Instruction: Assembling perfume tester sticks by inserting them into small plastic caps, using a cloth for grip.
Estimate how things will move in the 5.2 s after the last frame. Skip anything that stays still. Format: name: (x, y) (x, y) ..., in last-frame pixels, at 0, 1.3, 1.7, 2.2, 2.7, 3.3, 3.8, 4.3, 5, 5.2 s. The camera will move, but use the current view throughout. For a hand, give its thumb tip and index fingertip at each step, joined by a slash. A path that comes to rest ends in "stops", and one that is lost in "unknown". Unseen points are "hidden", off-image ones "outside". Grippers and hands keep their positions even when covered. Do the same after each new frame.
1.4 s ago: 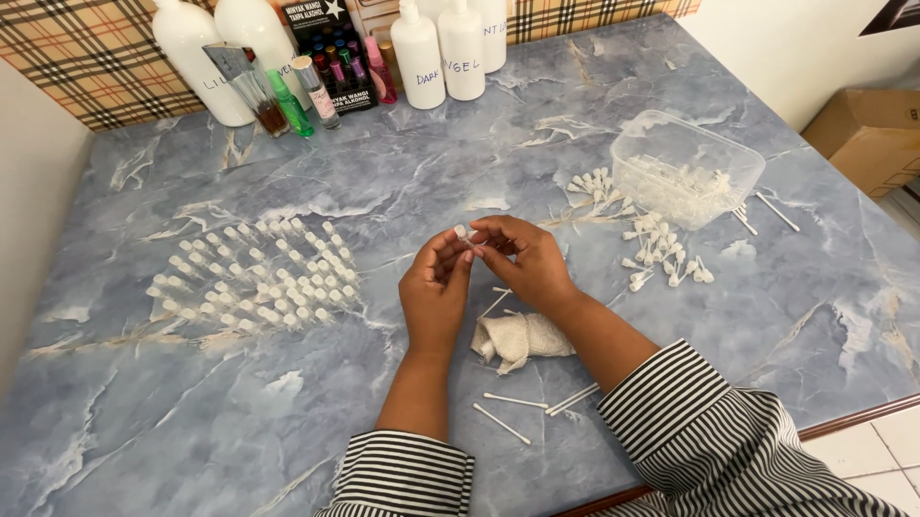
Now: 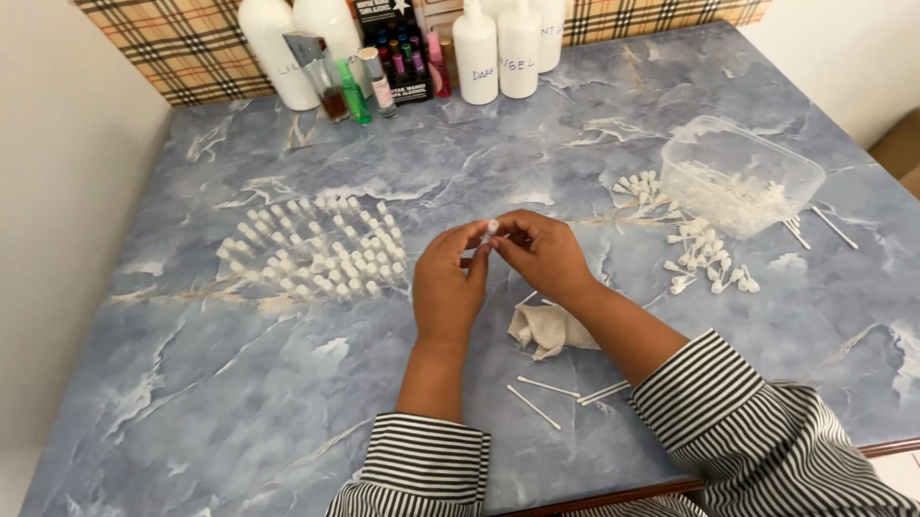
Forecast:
small clear vial with white cap: (489, 234) (387, 289) (388, 288) (390, 286) hidden hidden hidden hidden hidden hidden
left hand: (490, 246)/(486, 223) (378, 295)/(382, 290) (380, 294)/(380, 284) (381, 294)/(380, 281) (412, 285)/(421, 283) (518, 249)/(517, 230) (535, 262)/(534, 235) (541, 268)/(540, 239) (680, 187)/(684, 158) (701, 176)/(714, 162)
right hand: (496, 241)/(494, 229) (397, 294)/(395, 286) (401, 294)/(396, 284) (401, 296)/(400, 285) (439, 295)/(437, 287) (563, 214)/(565, 204) (537, 248)/(532, 238) (533, 254)/(531, 244) (728, 147)/(732, 133) (756, 170)/(752, 162)

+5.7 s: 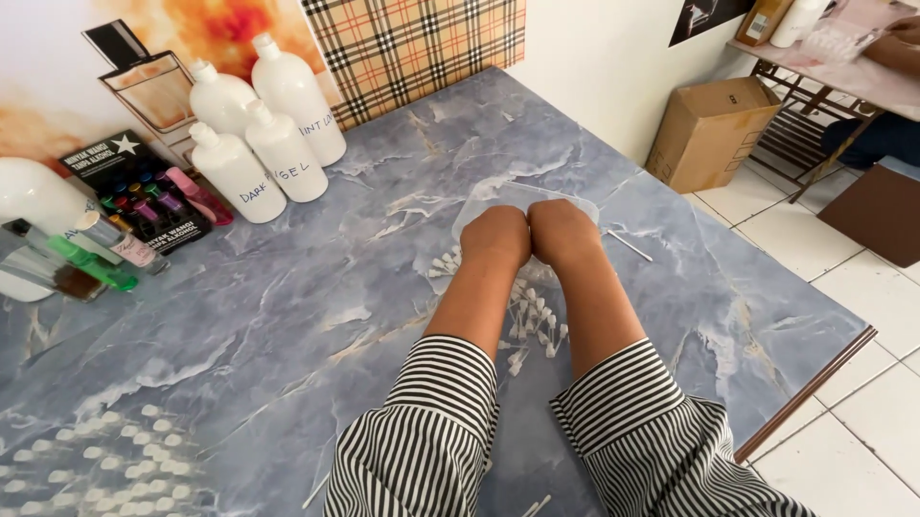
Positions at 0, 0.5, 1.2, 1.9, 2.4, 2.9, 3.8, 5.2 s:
small clear uncapped vial: hidden hidden (460, 261) (340, 396) (333, 408) (326, 404) (302, 424) (313, 416)
off-white cloth: (438, 453) (438, 453) (438, 453) (438, 453) (438, 453) (438, 453) (433, 449) (372, 379)
left hand: (514, 245)/(516, 250) (507, 242)/(515, 247) (466, 274)/(465, 254) (341, 419)/(334, 395) (335, 423)/(320, 396) (331, 421)/(313, 392) (323, 415)/(309, 388) (337, 410)/(320, 388)
right hand: (546, 243)/(542, 241) (535, 236)/(529, 222) (476, 263)/(461, 238) (350, 398)/(340, 381) (351, 402)/(346, 391) (348, 399)/(336, 383) (406, 476)/(392, 456) (349, 372)/(340, 360)

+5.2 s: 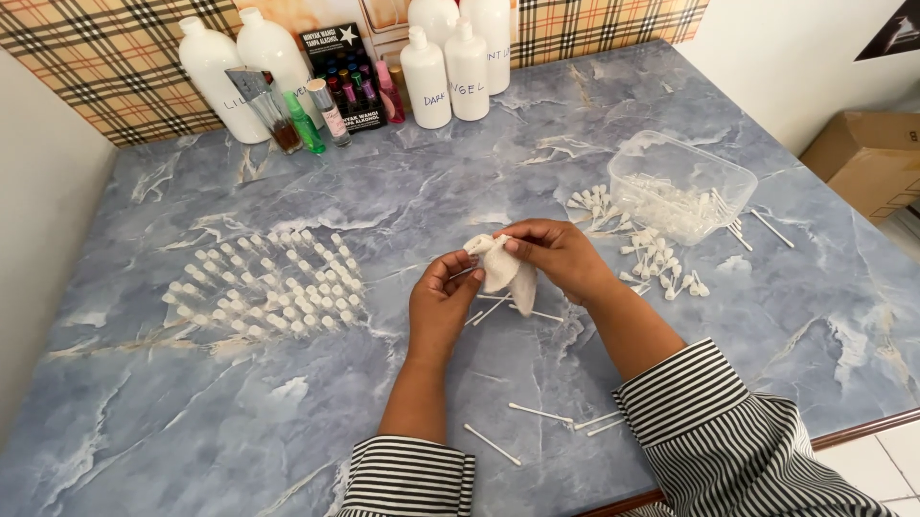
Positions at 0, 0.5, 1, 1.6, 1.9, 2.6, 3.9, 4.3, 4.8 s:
off-white cloth: (503, 269) (513, 265) (501, 270) (503, 279) (502, 282) (505, 282) (498, 283) (483, 267) (488, 265)
right hand: (503, 244)/(497, 234) (517, 232)/(511, 228) (491, 253)/(488, 239) (488, 258)/(487, 245) (488, 261)/(490, 250) (494, 255)/(493, 245) (486, 265)/(484, 254) (483, 259)/(479, 255) (485, 261)/(480, 248)

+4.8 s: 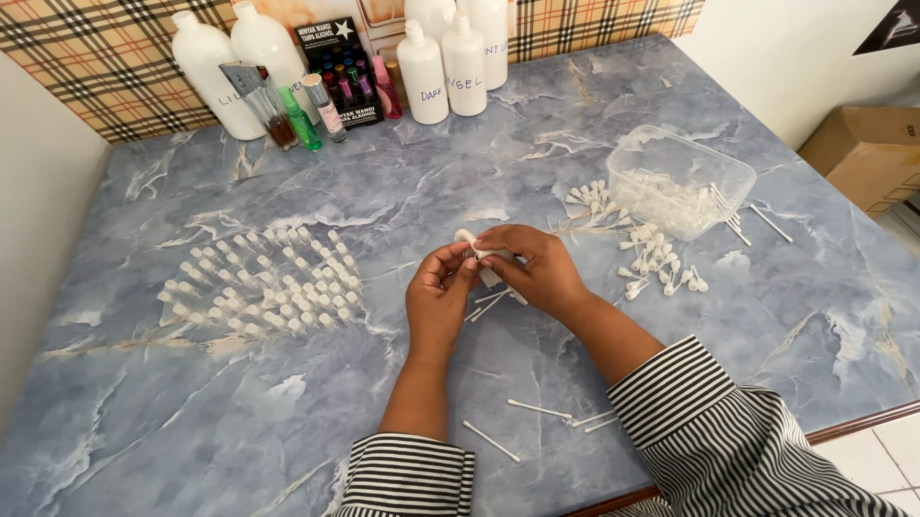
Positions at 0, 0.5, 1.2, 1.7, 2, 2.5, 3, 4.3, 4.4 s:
off-white cloth: (486, 261) (470, 250) (485, 257) (507, 275) (499, 262) (508, 277) (506, 276) (509, 305) (508, 320)
right hand: (483, 257)/(477, 244) (479, 265)/(467, 256) (482, 268)/(474, 251) (485, 264)/(482, 246) (483, 267)/(479, 249) (486, 263)/(482, 245) (483, 263)/(479, 245) (486, 279)/(484, 270) (483, 299)/(480, 291)

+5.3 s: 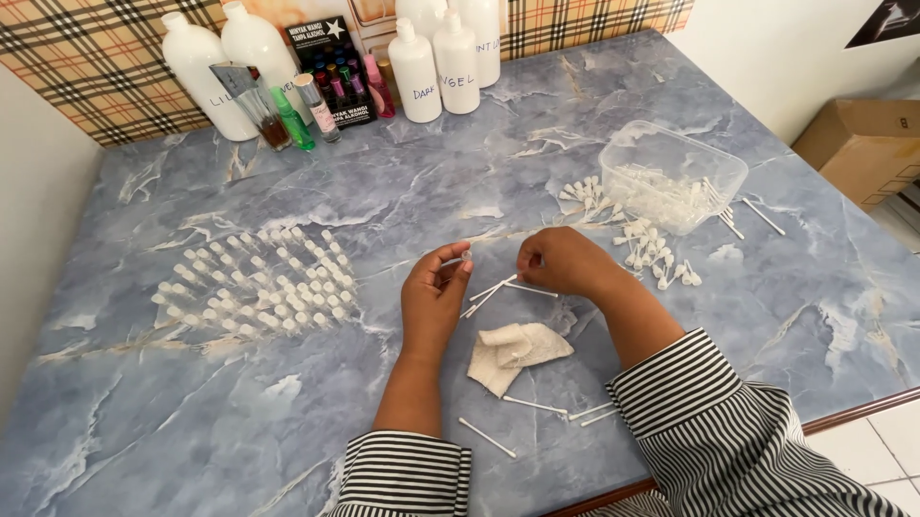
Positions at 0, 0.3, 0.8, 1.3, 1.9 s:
white cotton swab: (532, 289) (518, 293) (491, 256) (485, 258) (478, 259)
right hand: (523, 277)/(526, 275) (530, 295)/(533, 293) (501, 256)/(509, 259) (488, 266)/(492, 263) (492, 251)/(490, 255)

